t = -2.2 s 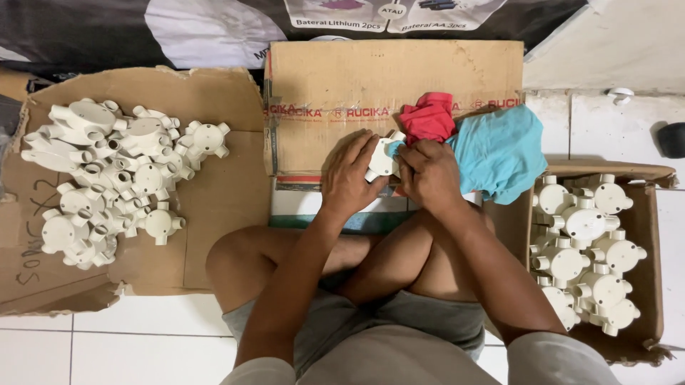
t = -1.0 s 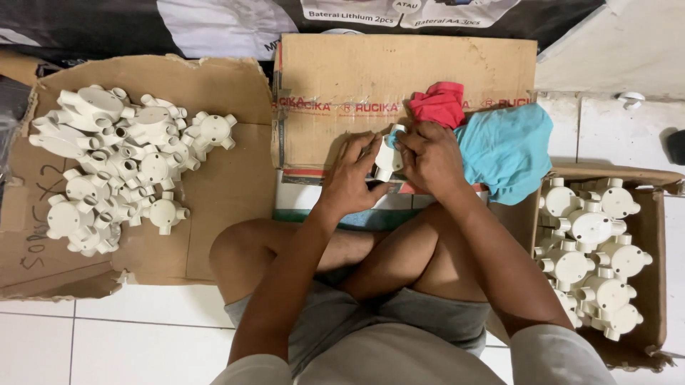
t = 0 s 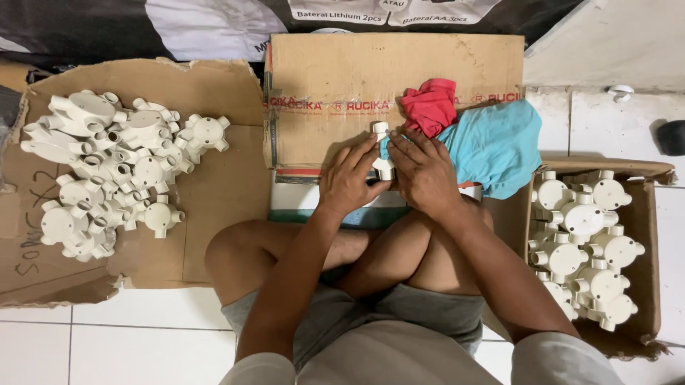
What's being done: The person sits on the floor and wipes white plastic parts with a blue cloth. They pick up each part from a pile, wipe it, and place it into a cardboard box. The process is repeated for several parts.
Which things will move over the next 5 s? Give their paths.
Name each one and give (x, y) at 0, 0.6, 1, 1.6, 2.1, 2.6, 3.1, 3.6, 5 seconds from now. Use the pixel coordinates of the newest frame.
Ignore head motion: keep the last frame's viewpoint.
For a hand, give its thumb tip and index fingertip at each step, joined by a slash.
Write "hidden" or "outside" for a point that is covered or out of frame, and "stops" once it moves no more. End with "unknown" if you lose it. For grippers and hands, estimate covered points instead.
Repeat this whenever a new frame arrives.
white plastic junction box: (382, 152) (386, 151) (378, 149) (377, 146) (373, 143) (373, 143) (371, 143) (384, 144) (376, 145)
left hand: (393, 179)/(377, 150) (397, 178)/(380, 151) (391, 178)/(378, 149) (384, 179)/(379, 138) (385, 175)/(376, 135) (384, 171)/(377, 133) (381, 174)/(378, 137) (380, 168)/(381, 126) (383, 167)/(371, 151)
right hand: (398, 161)/(385, 145) (413, 142)/(415, 136) (389, 169)/(388, 154) (389, 169)/(383, 149) (389, 164)/(384, 152) (379, 147)/(376, 132) (387, 149)/(378, 133) (394, 165)/(382, 153) (393, 160)/(384, 147)

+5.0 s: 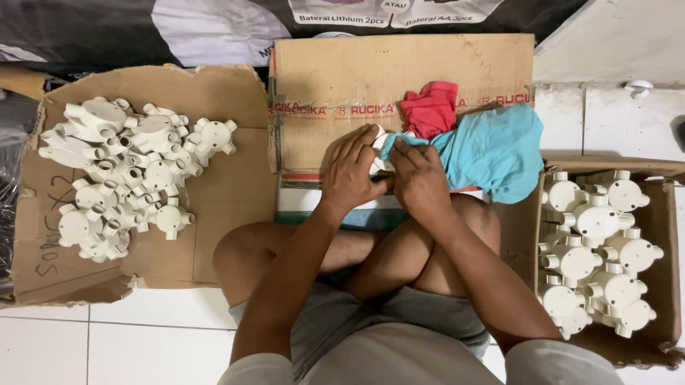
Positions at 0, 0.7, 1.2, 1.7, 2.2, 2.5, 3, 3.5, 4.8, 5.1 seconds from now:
left hand: (388, 172)/(376, 156) (391, 172)/(378, 128) (387, 171)/(376, 130) (387, 172)/(373, 133) (394, 166)/(364, 132) (392, 185)/(369, 136) (393, 183)/(375, 130) (385, 186)/(371, 129) (369, 189)/(377, 133) (379, 187)/(375, 134)
right hand: (397, 165)/(388, 152) (391, 155)/(386, 151) (398, 173)/(387, 161) (398, 165)/(387, 156) (388, 161)/(377, 157) (397, 144)/(384, 138) (393, 162)/(380, 156) (391, 168)/(382, 158) (387, 161)/(380, 157) (389, 155)/(382, 150)

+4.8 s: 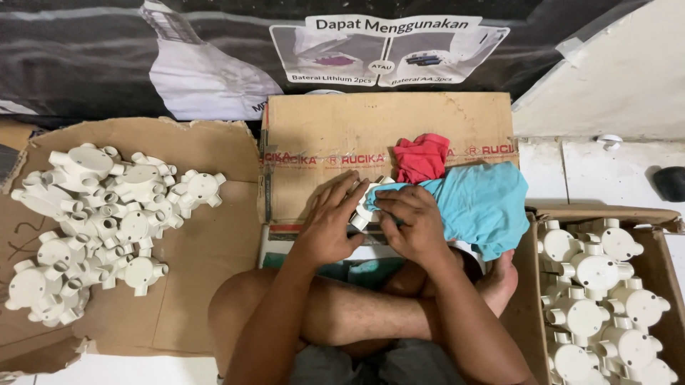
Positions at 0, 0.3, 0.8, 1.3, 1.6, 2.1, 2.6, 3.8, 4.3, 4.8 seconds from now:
white plastic junction box: (365, 205) (366, 205) (364, 205) (367, 205) (367, 206) (368, 208) (367, 201) (360, 187) stops
left hand: (361, 238)/(368, 182) (371, 237)/(366, 183) (371, 240)/(359, 183) (382, 238)/(360, 180) (368, 240)/(366, 176) (363, 241)/(370, 181) (373, 236)/(364, 183) (365, 219)/(353, 172) (361, 208)/(361, 191) (363, 207)/(366, 185)
right hand: (379, 210)/(372, 205) (381, 203)/(373, 198) (377, 201)/(373, 197) (382, 193)/(378, 186) (380, 200)/(376, 193) (384, 193)/(380, 185) (381, 205)/(376, 197) (378, 215)/(373, 213) (386, 198)/(382, 188) (387, 203)/(381, 199)

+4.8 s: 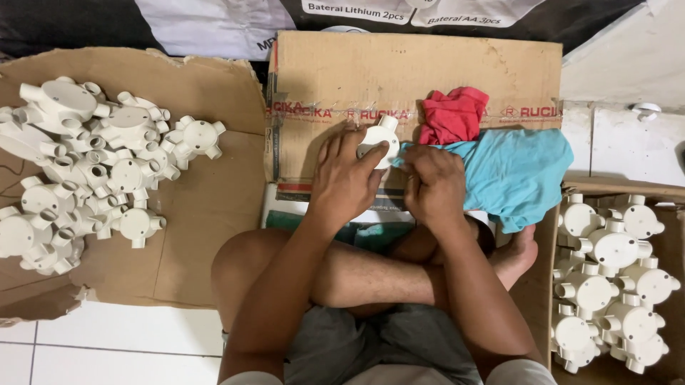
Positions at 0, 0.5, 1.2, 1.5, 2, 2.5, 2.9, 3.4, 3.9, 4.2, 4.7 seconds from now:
left hand: (381, 170)/(387, 145) (380, 172)/(384, 147) (378, 185)/(379, 147) (375, 184)/(375, 149) (375, 188)/(377, 156) (364, 188)/(374, 162) (365, 188)/(375, 161) (368, 190)/(374, 160) (383, 184)/(377, 152) (377, 190)/(383, 161) (389, 177)/(380, 147)
right hand: (408, 167)/(401, 162) (408, 175)/(403, 170) (414, 163)/(411, 158) (409, 167)/(407, 166) (401, 172)/(399, 170) (403, 173)/(397, 154) (402, 174)/(395, 159) (400, 172)/(394, 164) (405, 171)/(398, 164) (404, 159)/(399, 145) (401, 171)/(398, 163)

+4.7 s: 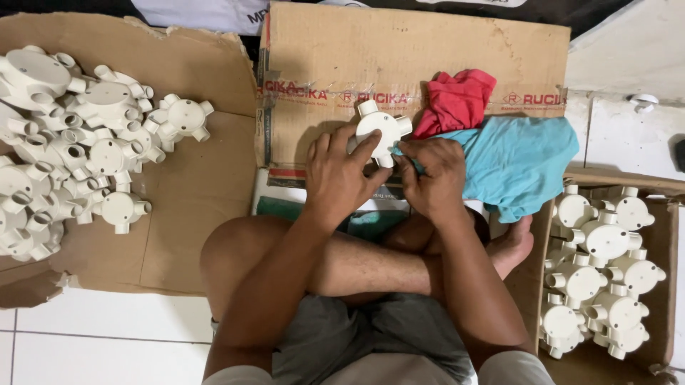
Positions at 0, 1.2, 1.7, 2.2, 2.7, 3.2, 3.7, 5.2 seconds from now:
left hand: (387, 163)/(379, 131) (381, 160)/(371, 126) (379, 155)/(367, 145) (367, 171)/(384, 133) (369, 171)/(381, 130) (365, 173)/(379, 136) (370, 173)/(379, 129) (386, 168)/(374, 123)
right hand: (400, 157)/(397, 148) (407, 165)/(401, 164) (398, 173)/(392, 175) (403, 161)/(394, 158) (406, 157)/(400, 159) (402, 145)/(394, 138) (406, 155)/(406, 148) (401, 144)/(398, 146)

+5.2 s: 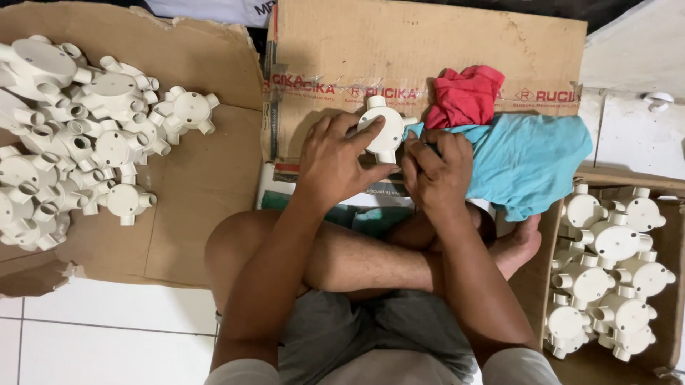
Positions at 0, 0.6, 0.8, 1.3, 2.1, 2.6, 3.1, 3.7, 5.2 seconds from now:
white plastic junction box: (381, 129) (377, 132) (382, 129) (384, 128) (383, 126) (382, 125) (377, 126) (384, 128) (371, 143)
left hand: (393, 164)/(382, 119) (384, 171)/(378, 125) (395, 166)/(382, 120) (388, 170)/(387, 118) (386, 166)/(384, 118) (390, 166)/(385, 118) (390, 155)/(375, 122) (387, 166)/(393, 138) (372, 181)/(386, 142)
right hand: (410, 140)/(407, 142) (418, 142)/(416, 136) (409, 147)/(406, 132) (415, 154)/(407, 142) (411, 167)/(406, 163) (406, 155)/(403, 149) (422, 146)/(419, 141) (403, 157)/(399, 150) (405, 153)/(398, 140)

